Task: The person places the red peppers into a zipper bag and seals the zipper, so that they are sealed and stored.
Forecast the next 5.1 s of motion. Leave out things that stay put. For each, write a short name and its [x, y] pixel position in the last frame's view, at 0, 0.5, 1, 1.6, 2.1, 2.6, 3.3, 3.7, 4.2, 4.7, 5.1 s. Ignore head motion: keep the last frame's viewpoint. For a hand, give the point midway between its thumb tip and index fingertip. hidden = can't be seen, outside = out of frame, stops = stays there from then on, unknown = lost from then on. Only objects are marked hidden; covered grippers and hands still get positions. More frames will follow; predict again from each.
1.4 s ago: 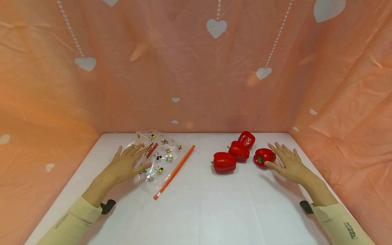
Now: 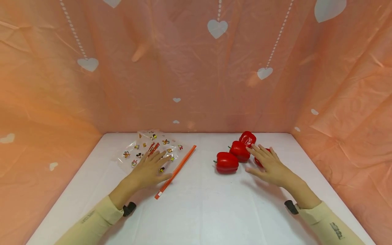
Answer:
red bell pepper: [227, 162] [227, 162] [227, 162] [227, 162] [225, 164] [222, 163] [214, 160] [205, 159] [195, 157] stops
left hand: [169, 166] [174, 169] [173, 170] [168, 171] [165, 172] [168, 168] [171, 167] [173, 168] [174, 167] [174, 165] [172, 157]
right hand: [245, 160] [236, 163] [230, 164] [228, 166] [227, 166] [225, 164] [218, 161] [208, 159] [199, 158] stops

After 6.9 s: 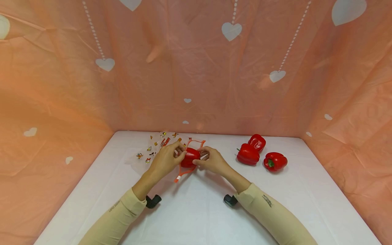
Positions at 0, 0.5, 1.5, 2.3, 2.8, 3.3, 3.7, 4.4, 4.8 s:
red bell pepper: [249, 154] [249, 154] [249, 154] [249, 154] [249, 154] [249, 154] [249, 154] [243, 156] [237, 156]
right hand: [193, 157] [190, 155] [206, 157] [234, 151] [244, 148] [248, 152] [249, 154] [244, 156] [239, 157]

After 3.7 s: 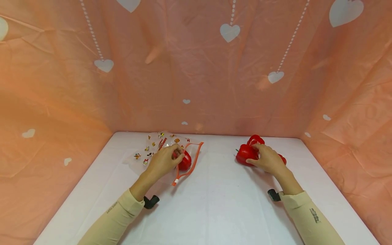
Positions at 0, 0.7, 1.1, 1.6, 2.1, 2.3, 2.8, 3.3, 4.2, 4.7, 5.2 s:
red bell pepper: [247, 154] [242, 156] [236, 157] [224, 161] [214, 163] [211, 164] [204, 170] [199, 168] [189, 162] [186, 157] [182, 156]
right hand: [248, 155] [243, 157] [238, 158] [226, 162] [216, 165] [213, 166] [206, 170] [201, 168] [193, 162] [190, 158] [186, 158]

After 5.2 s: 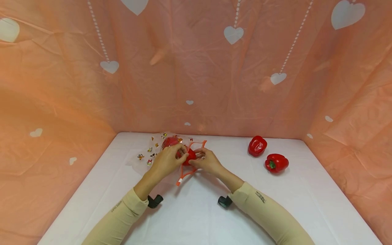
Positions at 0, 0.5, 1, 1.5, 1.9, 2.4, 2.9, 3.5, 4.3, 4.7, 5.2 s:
right hand: [189, 158] [185, 162] [190, 164] [201, 167] [211, 167] [227, 164] [243, 159] [260, 154] [270, 158] [273, 161] [276, 165]

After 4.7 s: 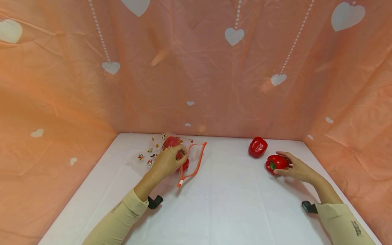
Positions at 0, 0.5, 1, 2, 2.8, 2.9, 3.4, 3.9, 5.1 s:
red bell pepper: [277, 165] [277, 165] [272, 167] [247, 163] [226, 161] [223, 161] [211, 162] [203, 160] [194, 161]
right hand: [273, 163] [276, 166] [273, 167] [248, 163] [226, 162] [224, 162] [211, 163] [203, 161] [194, 163]

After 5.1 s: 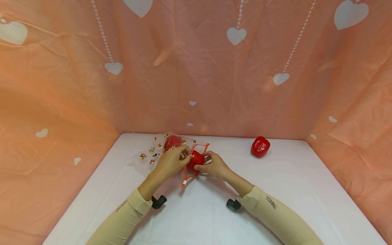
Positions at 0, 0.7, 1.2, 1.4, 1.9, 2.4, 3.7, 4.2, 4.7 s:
right hand: [196, 162] [193, 160] [194, 160] [194, 162] [204, 160] [217, 158] [250, 144] stops

